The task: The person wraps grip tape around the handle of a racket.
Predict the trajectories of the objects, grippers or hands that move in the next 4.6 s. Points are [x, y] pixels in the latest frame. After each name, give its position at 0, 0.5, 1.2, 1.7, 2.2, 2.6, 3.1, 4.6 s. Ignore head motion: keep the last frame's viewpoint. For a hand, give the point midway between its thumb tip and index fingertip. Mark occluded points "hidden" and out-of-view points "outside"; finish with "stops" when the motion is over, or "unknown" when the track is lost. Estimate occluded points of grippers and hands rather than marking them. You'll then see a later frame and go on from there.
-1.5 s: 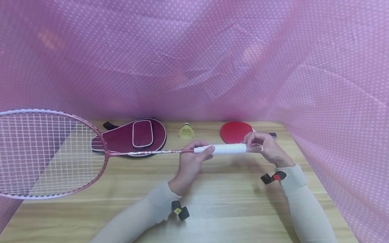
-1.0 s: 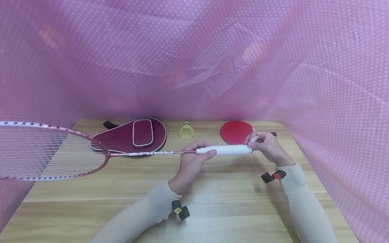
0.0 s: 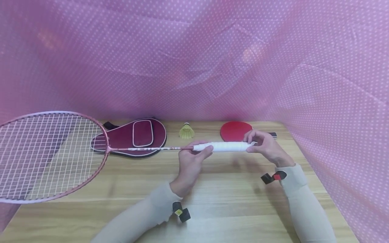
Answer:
pink and white badminton racket: [111, 149] [112, 152] [113, 153] [115, 167] [116, 165] [114, 171] [112, 165] hidden
left hand: [208, 145] [211, 149] [211, 148] [214, 151] [213, 150] [213, 150] [210, 147] unknown
right hand: [244, 147] [247, 149] [248, 147] [252, 149] [246, 145] [246, 144] [242, 139] unknown

